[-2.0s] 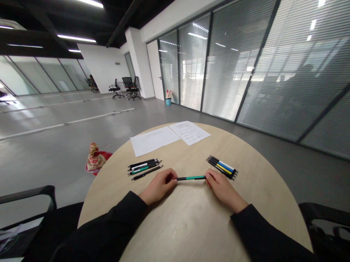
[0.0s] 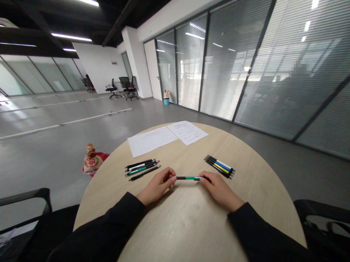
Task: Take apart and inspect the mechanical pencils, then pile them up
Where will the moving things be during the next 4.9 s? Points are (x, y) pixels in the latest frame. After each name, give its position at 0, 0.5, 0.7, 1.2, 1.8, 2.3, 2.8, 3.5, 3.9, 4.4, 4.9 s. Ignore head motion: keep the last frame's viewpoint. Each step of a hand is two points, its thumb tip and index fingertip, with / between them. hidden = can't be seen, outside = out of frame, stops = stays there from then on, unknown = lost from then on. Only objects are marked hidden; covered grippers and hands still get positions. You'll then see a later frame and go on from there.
green pencil barrel with black grip: (190, 178) (190, 179) (190, 178) (189, 178) (190, 178) (189, 179) (190, 176) (191, 174) (194, 171) (193, 171) (191, 174)
left hand: (178, 178)/(176, 180) (176, 176)/(171, 189) (177, 178)/(175, 181) (176, 175)/(170, 189) (177, 176)/(173, 185) (176, 175)/(170, 189) (176, 176)/(172, 177) (172, 171)/(168, 177) (176, 179)/(169, 188) (178, 187)/(172, 188) (173, 174)/(174, 172)

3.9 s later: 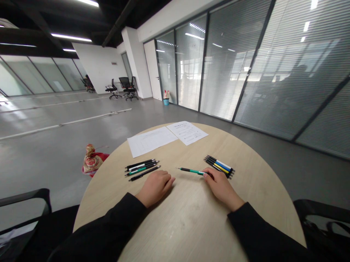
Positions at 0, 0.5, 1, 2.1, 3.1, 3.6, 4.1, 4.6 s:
green pencil barrel with black grip: (194, 171) (193, 172) (191, 174) (204, 164) (193, 173) stops
thin dark refill: (178, 168) (178, 169) (176, 173) (175, 162) (182, 172) (184, 174) (186, 177) (188, 175)
left hand: (176, 180)/(169, 188) (178, 187)/(172, 189) (173, 174)/(174, 173) (165, 167)/(165, 170) (172, 173)/(171, 177) (173, 175)/(172, 178) (174, 176)/(173, 180) (171, 174)/(170, 177)
right hand: (204, 174)/(201, 176) (204, 174)/(201, 177) (203, 176)/(199, 178) (215, 167)/(212, 166) (201, 177)/(202, 182) (202, 177)/(202, 178) (198, 178)/(197, 181) (201, 178)/(199, 181)

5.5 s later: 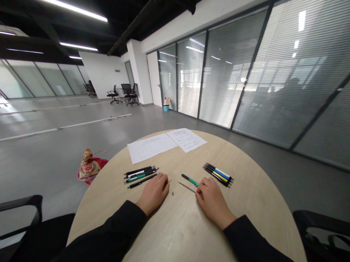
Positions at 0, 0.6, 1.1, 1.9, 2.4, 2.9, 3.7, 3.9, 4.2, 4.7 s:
green pencil barrel with black grip: (192, 181) (192, 182) (192, 183) (192, 183) (192, 183) (192, 183) (194, 181) (195, 178) (199, 172) (199, 172)
left hand: (167, 184)/(167, 187) (167, 184)/(166, 186) (163, 178)/(162, 185) (161, 184)/(159, 191) (162, 183)/(161, 189) (165, 183)/(164, 186) (179, 182)/(182, 184) (180, 183)/(179, 186) (179, 183)/(175, 187) (177, 183)/(175, 187)
right hand: (199, 192)/(198, 195) (200, 186)/(199, 190) (207, 178)/(213, 190) (206, 181)/(211, 191) (205, 181)/(209, 192) (204, 182)/(206, 189) (202, 187)/(201, 189) (203, 184)/(202, 187) (203, 182)/(202, 184) (202, 181)/(202, 182)

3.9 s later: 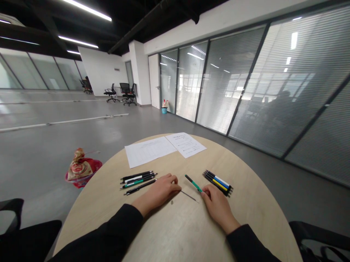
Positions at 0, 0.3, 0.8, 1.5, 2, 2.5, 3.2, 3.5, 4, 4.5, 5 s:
green pencil barrel with black grip: (195, 186) (199, 180) (200, 179) (200, 184) (198, 185) (197, 186) (197, 189) (197, 187) (196, 188) (190, 193) (191, 193)
thin dark refill: (188, 195) (186, 195) (186, 194) (172, 178) (173, 180) (173, 181) (177, 189) (178, 184) (177, 185) (176, 189) (177, 189)
left hand: (180, 191)/(179, 194) (179, 190)/(175, 195) (177, 190)/(175, 194) (165, 180)/(165, 185) (165, 182)/(165, 186) (165, 183)/(165, 188) (170, 190)/(173, 192) (171, 185)/(174, 181) (172, 185)/(173, 188) (175, 188)/(175, 192) (175, 188)/(175, 193)

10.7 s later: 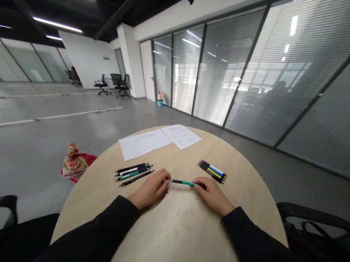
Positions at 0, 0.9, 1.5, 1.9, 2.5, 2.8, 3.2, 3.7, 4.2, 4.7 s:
small metal cone tip: (167, 191) hidden hidden hidden (168, 177) (171, 179) (170, 180) stops
left hand: (170, 181)/(170, 184) (174, 189)/(166, 189) (170, 183)/(169, 185) (168, 179)/(169, 179) (170, 178)/(169, 179) (171, 180)/(171, 181) (172, 181)/(171, 182) (172, 182)/(170, 184) stops

